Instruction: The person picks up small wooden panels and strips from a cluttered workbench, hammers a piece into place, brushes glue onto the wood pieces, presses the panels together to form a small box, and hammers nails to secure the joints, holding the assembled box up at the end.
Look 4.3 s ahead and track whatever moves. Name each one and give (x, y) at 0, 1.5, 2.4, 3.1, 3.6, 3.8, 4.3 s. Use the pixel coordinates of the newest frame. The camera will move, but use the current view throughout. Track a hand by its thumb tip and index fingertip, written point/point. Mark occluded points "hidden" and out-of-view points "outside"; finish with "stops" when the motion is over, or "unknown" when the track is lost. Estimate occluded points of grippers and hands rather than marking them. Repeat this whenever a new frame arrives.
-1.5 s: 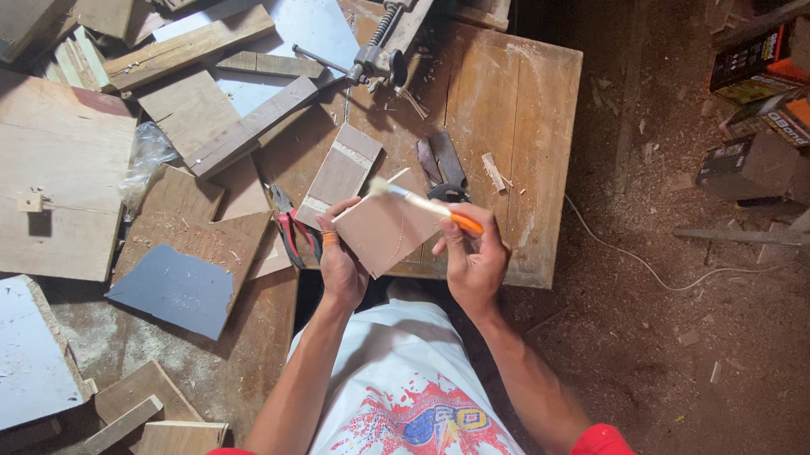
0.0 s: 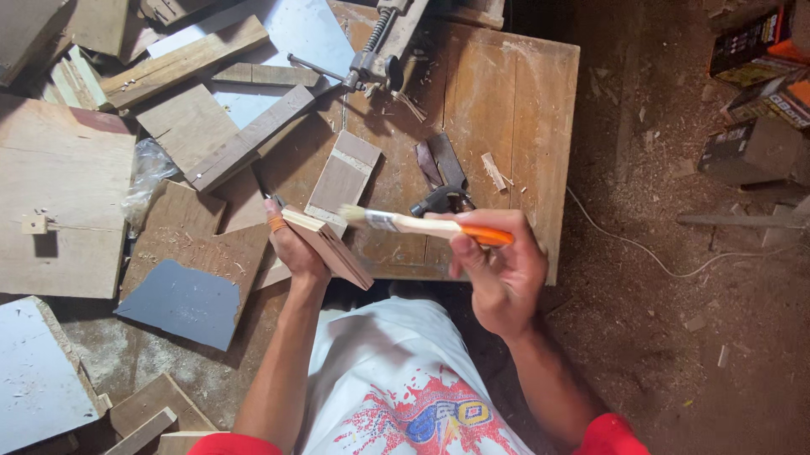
orange-handled paintbrush: (428, 226) (400, 293) (476, 235) (472, 250) (484, 207) (501, 207) (468, 382)
small square plywood panel: (329, 248) (340, 271) (361, 261) (389, 299) (388, 264) (362, 257) (343, 248)
left hand: (265, 209)/(300, 216) (372, 266)/(396, 251) (375, 331)/(348, 191) (385, 381)/(378, 224) (324, 240)/(370, 208) (305, 232)/(351, 214) (320, 236)/(352, 220)
right hand: (462, 236)/(467, 219) (381, 282)/(392, 273) (494, 224)/(483, 225) (497, 223)/(476, 235) (536, 203)/(514, 198) (569, 202)/(538, 200) (493, 369)/(466, 372)

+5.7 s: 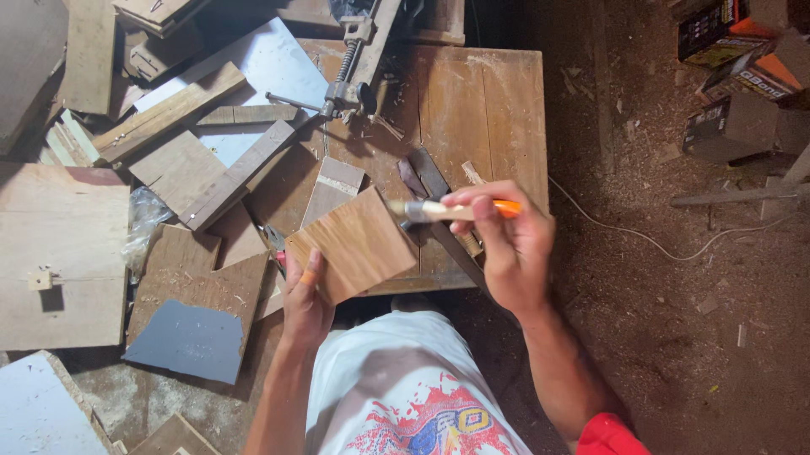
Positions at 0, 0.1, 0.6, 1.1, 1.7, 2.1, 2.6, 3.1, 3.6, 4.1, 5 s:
orange-handled paintbrush: (456, 210) (445, 225) (442, 252) (456, 256) (443, 315) (437, 289) (403, 261) (437, 253) (435, 249) (415, 275) (456, 320)
small square plywood panel: (352, 245) (361, 239) (390, 264) (362, 267) (360, 282) (364, 288) (340, 277) (351, 247) (384, 242) (386, 261) (393, 261)
left hand: (314, 257)/(318, 230) (328, 257)/(319, 229) (366, 272)/(321, 232) (331, 232)/(360, 225) (336, 240)/(362, 225) (337, 245)/(362, 238) (351, 245)/(344, 207) (316, 243)/(347, 227) (332, 237)/(366, 221) (328, 251)/(371, 240) (370, 290)/(370, 258)
right hand: (479, 201)/(462, 198) (438, 214)/(439, 206) (423, 267)/(432, 256) (455, 258)/(437, 248) (451, 349)/(440, 331) (440, 321)/(427, 307) (381, 321)/(370, 270) (422, 262)/(416, 248) (435, 259)/(425, 248) (422, 294)/(403, 285) (474, 336)/(452, 330)

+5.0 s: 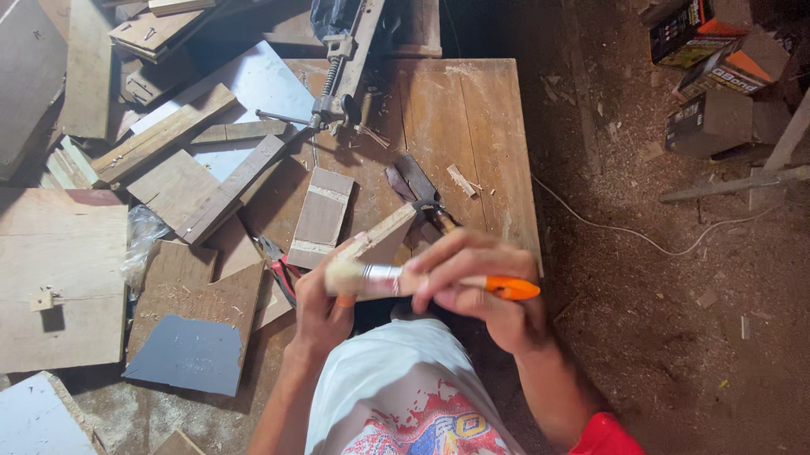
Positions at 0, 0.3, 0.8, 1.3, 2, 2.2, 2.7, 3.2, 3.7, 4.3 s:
orange-handled paintbrush: (430, 282) (449, 243) (465, 226) (446, 289) (440, 266) (438, 269) (415, 275) (442, 237) (449, 280) (418, 255)
small square plywood panel: (377, 246) (362, 242) (373, 244) (382, 254) (376, 264) (376, 266) (371, 280) (345, 273) (334, 270) (326, 260)
left hand: (356, 274)/(355, 246) (353, 266)/(343, 234) (368, 269)/(359, 235) (369, 285)/(371, 246) (364, 289)/(364, 252) (364, 289)/(366, 256) (365, 298)/(367, 261) (308, 265)/(325, 250) (304, 253)/(317, 240) (297, 241)/(315, 229)
right hand: (448, 294)/(428, 291) (458, 250)/(439, 246) (473, 230)/(456, 226) (444, 286)/(431, 291) (406, 272)/(391, 255) (400, 269)/(388, 258) (399, 285)/(403, 267) (421, 226)/(441, 251) (434, 219)/(438, 267) (428, 208)/(424, 245)

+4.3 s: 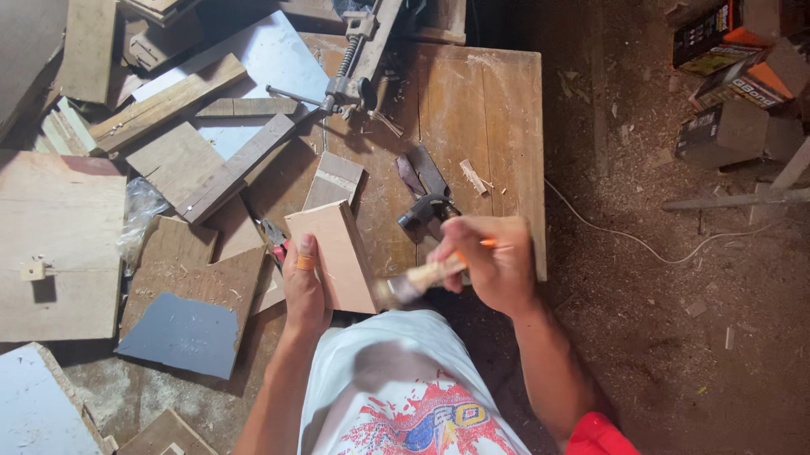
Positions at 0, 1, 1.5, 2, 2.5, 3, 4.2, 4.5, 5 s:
orange-handled paintbrush: (434, 270) (400, 274) (410, 223) (428, 249) (462, 215) (415, 317) (421, 284) (450, 244) (437, 264)
small square plywood panel: (333, 258) (324, 227) (333, 238) (338, 236) (373, 263) (367, 270) (344, 292) (355, 290) (369, 292)
left hand: (304, 238)/(322, 225) (309, 229)/(339, 220) (314, 237)/(341, 226) (322, 235)/(350, 232) (335, 248)/(351, 237) (328, 258)/(338, 268) (281, 250)/(362, 225) (297, 264)/(361, 250) (319, 254)/(375, 226)
right hand: (450, 224)/(440, 259) (416, 232)/(407, 260) (470, 218)/(438, 224) (481, 212)/(452, 235) (464, 229)/(470, 217) (428, 339)/(427, 329) (407, 291)/(399, 276) (448, 244)/(440, 236) (441, 267)/(436, 263)

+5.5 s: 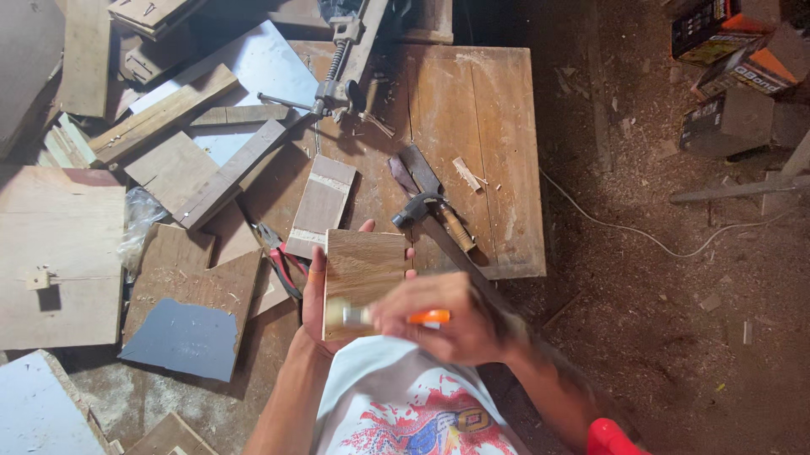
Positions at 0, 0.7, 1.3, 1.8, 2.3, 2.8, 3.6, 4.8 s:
orange-handled paintbrush: (386, 316) (399, 261) (431, 287) (419, 266) (391, 294) (411, 242) (411, 251) (400, 357)
small square plywood panel: (364, 282) (363, 290) (347, 276) (343, 260) (314, 237) (330, 257) (367, 287) (353, 288)
left hand: (312, 246)/(375, 224) (300, 249)/(370, 232) (283, 244)/(349, 213) (278, 234)/(342, 201) (243, 262)/(276, 196) (266, 268)/(301, 205) (321, 255)/(380, 231) (337, 246)/(350, 231)
right hand: (386, 322)/(386, 322) (393, 286)/(390, 272) (428, 311)/(422, 303) (426, 299)/(416, 291) (398, 325)/(397, 322) (416, 258)/(408, 245) (411, 272)/(407, 270) (413, 382)/(401, 373)

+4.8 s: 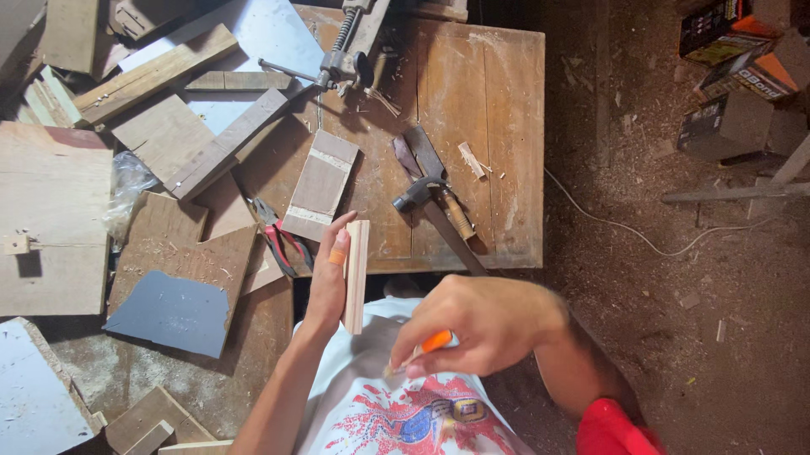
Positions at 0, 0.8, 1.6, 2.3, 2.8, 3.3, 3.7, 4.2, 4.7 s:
orange-handled paintbrush: (415, 355) (424, 220) (405, 212) (284, 329) (236, 392) stops
small square plywood panel: (356, 276) (363, 221) (352, 228) stops
small plywood panel with a nail: (196, 449) (196, 449) (196, 449) (193, 435) (252, 414) (293, 384) (318, 365) (377, 327) (383, 246)
left hand: (339, 231)/(352, 215) (372, 221)/(347, 195) (284, 339)/(261, 344) (171, 433)/(170, 424) (240, 404)/(261, 385) (247, 408)/(281, 363) (302, 375)/(326, 348) (364, 335)/(362, 329) (361, 278)/(370, 251)
right hand: (419, 376)/(406, 366) (423, 225)/(416, 220) (368, 193)/(371, 196) (259, 326)/(250, 291) (243, 386)/(228, 371) (303, 331)/(308, 337) (337, 327)/(338, 330) (404, 313)/(398, 300) (416, 241)/(400, 210)

